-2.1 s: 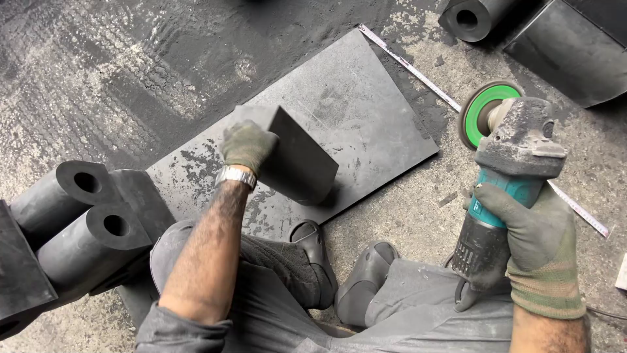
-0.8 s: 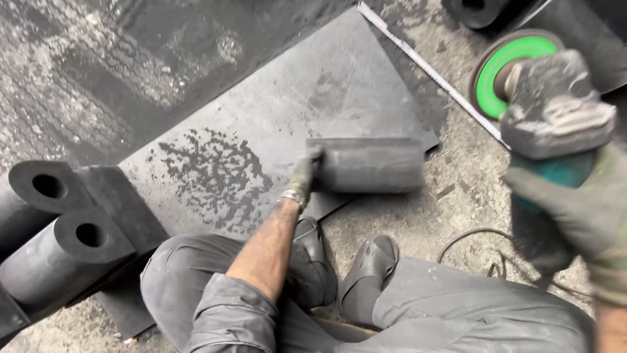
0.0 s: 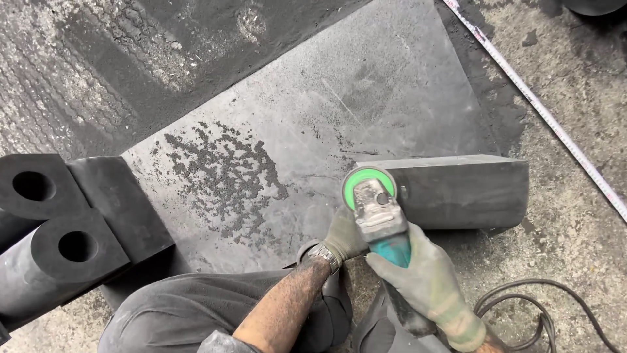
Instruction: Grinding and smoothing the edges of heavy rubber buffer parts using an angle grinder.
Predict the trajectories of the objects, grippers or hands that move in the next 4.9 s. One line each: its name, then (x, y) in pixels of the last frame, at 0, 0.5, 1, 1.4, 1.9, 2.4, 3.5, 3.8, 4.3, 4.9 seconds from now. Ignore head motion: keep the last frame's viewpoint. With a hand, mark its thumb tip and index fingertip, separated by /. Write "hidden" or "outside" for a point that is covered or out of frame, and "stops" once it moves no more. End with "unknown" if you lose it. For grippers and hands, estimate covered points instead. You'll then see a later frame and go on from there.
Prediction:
teal angle grinder with green disc: (387, 238) (372, 234) (426, 234) (432, 234) (494, 236) (450, 237) (538, 231) (622, 257) (604, 278) (577, 300)
black D-shaped rubber buffer: (446, 193) (440, 193) (440, 194) (439, 193) (430, 199) (436, 193) (416, 189) (426, 189) (441, 184) (451, 115)
left hand: (384, 233)/(375, 201) (377, 232)/(379, 216) (390, 233)/(366, 200) (392, 232)/(374, 203) (389, 238)/(363, 197) (385, 240)/(354, 193) (380, 234)/(349, 194) (373, 196)/(353, 189) (368, 162)/(374, 162) (403, 175)/(382, 138)
right hand: (366, 253)/(395, 220) (352, 251)/(379, 225) (406, 249)/(421, 238) (419, 245)/(428, 231) (475, 248)/(481, 244) (437, 248)/(445, 230) (521, 240)/(515, 224) (610, 256)/(595, 247) (599, 280)/(587, 264) (569, 308)/(568, 283)

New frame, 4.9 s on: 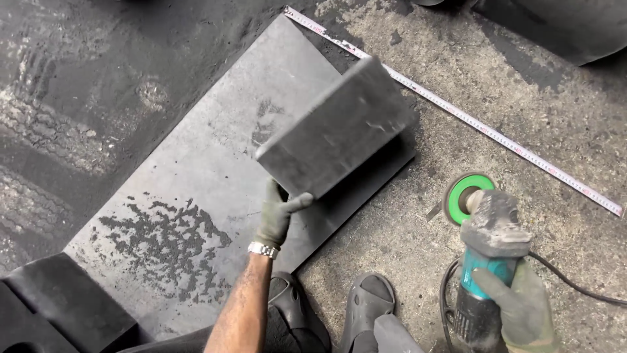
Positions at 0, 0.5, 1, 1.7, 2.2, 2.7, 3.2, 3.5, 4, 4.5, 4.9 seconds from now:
teal angle grinder with green disc: (488, 263) (438, 282) (375, 298) (381, 289) (366, 297) (366, 297) (421, 257) (385, 283) (453, 238) (475, 218) (451, 231)
black D-shaped rubber buffer: (335, 129) (352, 158) (354, 162) (354, 163) (352, 161) (353, 162) stops
left hand: (308, 195)/(287, 166) (313, 225)/(303, 200) (303, 197)/(306, 191) (306, 199)/(306, 196) (305, 199)/(305, 197) (305, 200)/(305, 196) (306, 199)/(305, 194) (303, 198)/(305, 192) (303, 196)/(307, 190) (304, 192)/(305, 186) (302, 192)/(303, 183)
right hand: (479, 274)/(481, 248) (419, 293)/(436, 275) (353, 315)/(372, 276) (354, 307)/(379, 273) (343, 318)/(365, 281) (344, 311)/(366, 283) (400, 272)/(419, 250) (365, 298)/(378, 267) (436, 247)/(451, 233) (455, 227)/(466, 214) (427, 245)/(437, 222)

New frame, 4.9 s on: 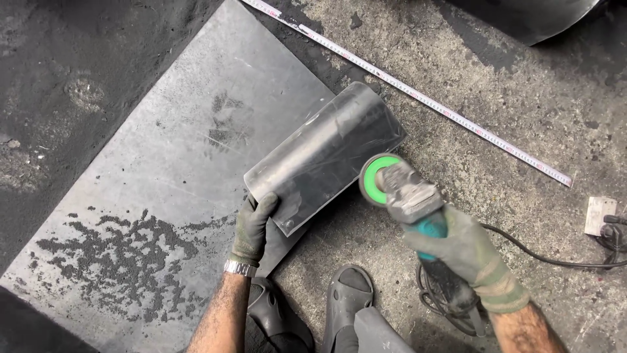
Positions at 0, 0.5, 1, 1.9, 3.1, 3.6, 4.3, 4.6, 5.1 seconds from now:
teal angle grinder with green disc: (426, 226) (489, 225) (482, 235) (496, 242) (327, 276) (334, 272) (364, 260) (362, 259) (347, 271)
black D-shaped rubber buffer: (325, 157) (339, 150) (340, 140) (226, 257) (111, 243) stops
left hand: (272, 198)/(271, 187) (298, 180)/(262, 173) (403, 129)/(404, 111) (264, 269)/(224, 238) (381, 343)/(373, 306) (390, 317)/(369, 287) (406, 314)/(389, 292) (401, 317)/(387, 291) (395, 319)/(392, 297)
right hand: (405, 243)/(411, 217) (484, 222)/(478, 212) (481, 238)/(469, 231) (479, 250)/(488, 233) (280, 319)/(311, 271) (269, 325)/(300, 269) (292, 304)/(326, 262) (311, 305)/(338, 260) (306, 310)/(330, 264)

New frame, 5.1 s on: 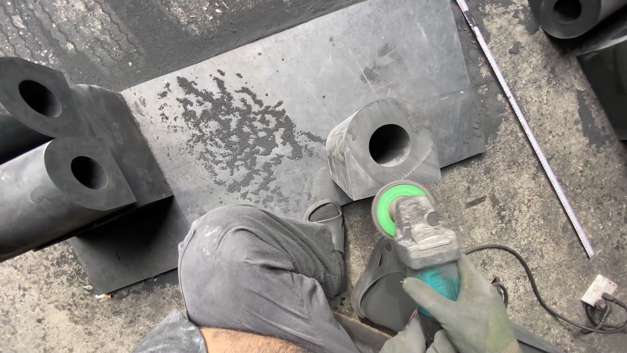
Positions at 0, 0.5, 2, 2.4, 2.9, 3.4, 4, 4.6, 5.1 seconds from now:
teal angle grinder with green disc: (432, 270) (440, 264) (446, 251) (442, 259) (437, 262) (443, 251) (416, 269) (436, 268) (446, 266)
left hand: (455, 324)/(440, 308) (459, 329)/(450, 298) (462, 327)/(451, 281) (464, 333)/(455, 295) (452, 333)/(445, 296) (448, 325)/(444, 294) (451, 333)/(442, 294) (454, 341)/(444, 293) (457, 341)/(435, 300)
right hand: (414, 283)/(430, 257) (421, 269)/(443, 258) (423, 264)/(436, 247) (422, 269)/(439, 247) (405, 279)/(429, 262) (417, 262)/(431, 243) (392, 274)/(418, 252) (407, 288)/(423, 260) (414, 284)/(441, 264)

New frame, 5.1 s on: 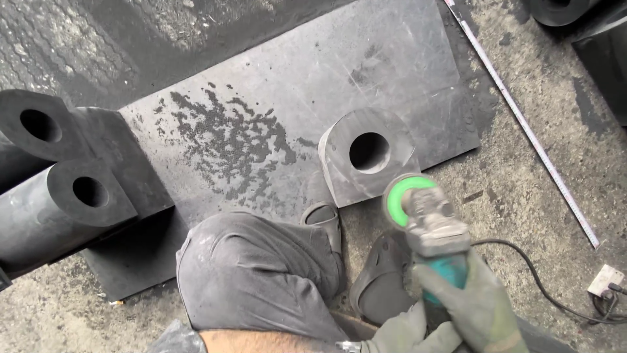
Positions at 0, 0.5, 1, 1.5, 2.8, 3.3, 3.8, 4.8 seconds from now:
teal angle grinder with green disc: (442, 261) (437, 245) (428, 244) (430, 240) (549, 297) (459, 271) (416, 267) (418, 265)
black D-shaped rubber buffer: (368, 157) (368, 157) (368, 157) (368, 157) (382, 215) (367, 204) stops
right hand: (408, 280)/(436, 259) (404, 256)/(427, 238) (398, 250)/(418, 233) (409, 248)/(423, 234) (536, 306)/(529, 292) (434, 283)/(454, 264) (398, 275)/(420, 253) (403, 282)/(413, 256)

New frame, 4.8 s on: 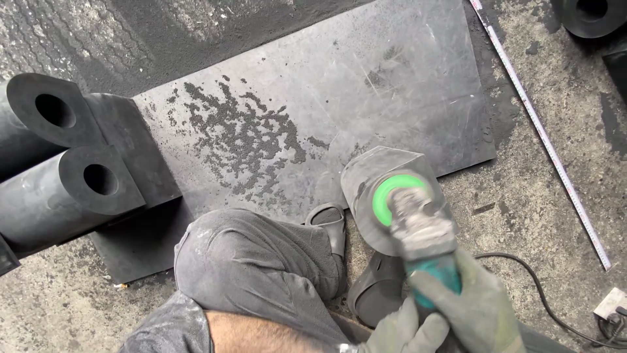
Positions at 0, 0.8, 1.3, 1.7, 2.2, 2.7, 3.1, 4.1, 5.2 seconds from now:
teal angle grinder with green disc: (432, 265) (432, 259) (452, 251) (451, 250) (446, 253) (424, 265) (422, 264) (445, 261) (443, 278)
left hand: (436, 326)/(421, 296) (438, 321)/(429, 287) (455, 314)/(441, 290) (453, 318)/(435, 296) (449, 315)/(436, 285) (439, 329)/(431, 298) (438, 326)/(431, 287) (446, 328)/(439, 293) (433, 352)/(432, 330)
right hand: (415, 280)/(428, 255) (411, 269)/(426, 250) (432, 263)/(446, 251) (430, 260)/(444, 248) (425, 260)/(440, 250) (417, 274)/(428, 254) (409, 267)/(425, 253) (426, 272)/(437, 259) (426, 286)/(438, 270)

